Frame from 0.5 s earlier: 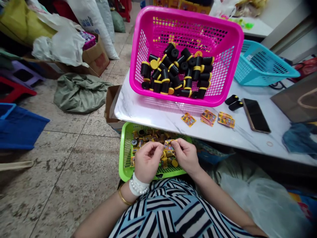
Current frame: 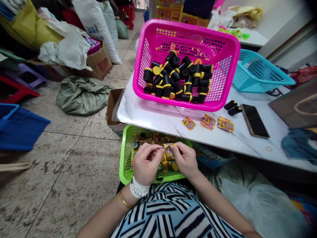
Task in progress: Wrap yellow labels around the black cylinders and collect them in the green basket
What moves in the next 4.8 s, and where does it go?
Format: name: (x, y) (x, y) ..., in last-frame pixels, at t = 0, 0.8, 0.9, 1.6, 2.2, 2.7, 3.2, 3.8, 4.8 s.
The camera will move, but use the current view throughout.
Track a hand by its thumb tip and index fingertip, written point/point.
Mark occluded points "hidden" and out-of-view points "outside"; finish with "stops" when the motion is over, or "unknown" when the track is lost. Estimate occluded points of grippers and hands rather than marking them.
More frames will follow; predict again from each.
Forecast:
yellow printed label: (167, 149) (154, 144) (158, 145) (164, 142) (164, 143) (164, 143) (162, 147) (164, 157) (172, 175)
black cylinder with yellow cap: hidden hidden hidden (185, 132) (175, 143) (174, 144) (170, 149) (171, 157) (172, 174)
left hand: (162, 150)/(163, 149) (158, 144)/(156, 149) (157, 144)/(156, 150) (164, 142)/(163, 142) (163, 143)/(164, 143) (163, 141)/(164, 144) (161, 141)/(159, 148) (160, 152)/(159, 152) (173, 175)/(171, 167)
right hand: (172, 146)/(172, 153) (182, 114)/(185, 118) (188, 98)/(195, 100) (188, 138)/(185, 121) (176, 147)/(177, 138) (173, 148)/(176, 141) (169, 154)/(172, 145) (168, 163)/(172, 153) (180, 183)/(179, 174)

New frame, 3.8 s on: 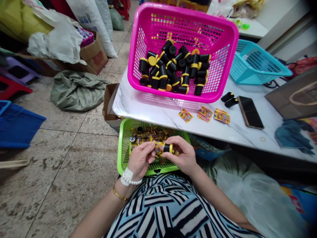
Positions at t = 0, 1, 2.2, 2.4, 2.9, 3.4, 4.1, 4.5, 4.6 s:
yellow printed label: (159, 148) (164, 163) (170, 157) (170, 158) (171, 158) hidden hidden hidden hidden
black cylinder with yellow cap: (167, 148) (168, 164) (171, 158) (171, 160) (172, 159) hidden hidden hidden hidden
yellow printed label: (186, 116) (186, 116) (186, 116) (186, 116) (186, 116) (186, 116) (182, 111) (179, 113) (182, 113)
left hand: (156, 144)/(156, 145) (169, 166)/(167, 158) (168, 155)/(165, 156) (169, 153)/(166, 156) (171, 154)/(167, 160) (162, 146)/(157, 148) (178, 122)/(170, 119) (174, 114)/(169, 115) (176, 115)/(170, 116)
right hand: (164, 154)/(168, 145) (176, 173)/(175, 164) (175, 165)/(173, 154) (175, 163)/(172, 158) (176, 163)/(175, 158) (185, 144)/(181, 141) (185, 116)/(183, 117) (179, 115)/(177, 116) (179, 116)/(177, 116)

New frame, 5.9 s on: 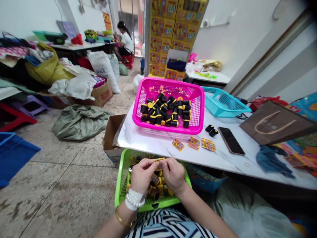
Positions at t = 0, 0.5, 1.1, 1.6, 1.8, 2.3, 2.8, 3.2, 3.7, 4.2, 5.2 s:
yellow printed label: (158, 160) (152, 165) (149, 158) (155, 157) (155, 157) (153, 163) (155, 163) (156, 163) (157, 166) (155, 174) (160, 175)
black cylinder with yellow cap: hidden hidden (165, 132) (163, 155) (162, 156) (159, 164) (165, 160) (162, 164) (162, 166) (158, 175) (162, 175)
left hand: (160, 162)/(159, 163) (151, 163)/(152, 165) (149, 158)/(149, 160) (153, 156)/(154, 156) (153, 157)/(155, 158) (152, 158)/(151, 163) (153, 159)/(152, 163) (153, 159)/(151, 162) (150, 164)/(151, 164) (160, 174)/(159, 168) (162, 182)/(163, 171)
right hand: (163, 161)/(161, 166) (166, 127)/(168, 128) (166, 135)/(165, 128) (164, 158)/(163, 151) (164, 159)/(162, 153) (161, 168)/(158, 162) (166, 164)/(165, 157) (164, 167)/(162, 161) (163, 170)/(163, 162) (161, 179)/(158, 166) (164, 182)/(166, 176)

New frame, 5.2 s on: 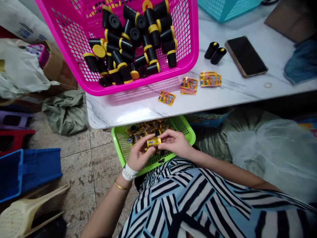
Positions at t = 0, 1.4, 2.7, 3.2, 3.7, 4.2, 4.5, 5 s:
yellow printed label: (154, 142) (156, 152) hidden hidden hidden hidden hidden hidden
black cylinder with yellow cap: (155, 142) (157, 153) hidden hidden hidden hidden hidden hidden
yellow printed label: (167, 98) (167, 98) (152, 117) (156, 130) (155, 133) (148, 134) (144, 136) (130, 79)
left hand: (156, 149)/(154, 138) (154, 145)/(157, 150) (151, 123)/(150, 120) (143, 133)/(143, 131) (143, 142)/(142, 138) (148, 141)/(146, 140) (145, 144)/(146, 139) (118, 79)/(127, 85)
right hand: (158, 149)/(160, 140) (161, 152)/(159, 149) (154, 127)/(150, 123) (157, 126)/(157, 135) (155, 133)/(154, 140) (152, 139)/(157, 143) (149, 140)/(152, 144) (131, 73)/(138, 68)

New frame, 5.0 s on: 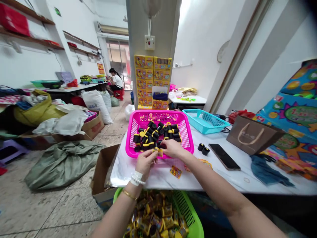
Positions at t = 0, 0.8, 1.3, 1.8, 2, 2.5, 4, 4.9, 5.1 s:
yellow printed label: (158, 152) (158, 159) (173, 196) (165, 211) (166, 211) (168, 215) (173, 229) outside (166, 234)
black cylinder with yellow cap: hidden (168, 152) (183, 199) (177, 209) (177, 210) (177, 217) (175, 228) outside (168, 236)
left hand: (159, 154)/(159, 156) (159, 158)/(160, 161) (180, 199)/(177, 201) (167, 211)/(164, 213) (166, 209)/(165, 213) (166, 211)/(165, 214) (177, 237)/(177, 224) (166, 228)/(171, 235) (164, 226)/outside
right hand: (159, 149)/(163, 146) (174, 156)/(164, 152) (185, 209)/(180, 194) (179, 214)/(180, 205) (177, 218)/(180, 209) (177, 226)/(181, 216) (177, 237)/(176, 224) outside (172, 237)/(172, 232)

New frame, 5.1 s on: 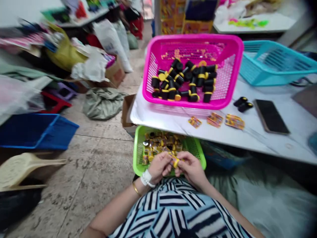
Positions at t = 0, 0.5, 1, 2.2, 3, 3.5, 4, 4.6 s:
yellow printed label: (173, 160) (177, 161) (174, 153) hidden hidden hidden hidden hidden
black cylinder with yellow cap: (175, 161) (178, 163) (174, 155) hidden hidden hidden hidden hidden
yellow printed label: (195, 122) (195, 122) (195, 122) hidden (176, 146) (179, 150) (176, 147) (169, 146)
left hand: (172, 155)/(173, 162) (174, 152)/(176, 165) (175, 151)/(173, 161) (176, 145)/(178, 146) (176, 147)/(174, 145) (170, 144)/(169, 149) (169, 149)/(168, 145) (169, 147)/(169, 147)
right hand: (178, 163)/(179, 160) (181, 164)/(181, 162) (179, 155)/(178, 156) (176, 149)/(176, 148) (177, 150)/(177, 146) (181, 146)/(183, 155) (180, 145)/(180, 155) (173, 150)/(171, 155)

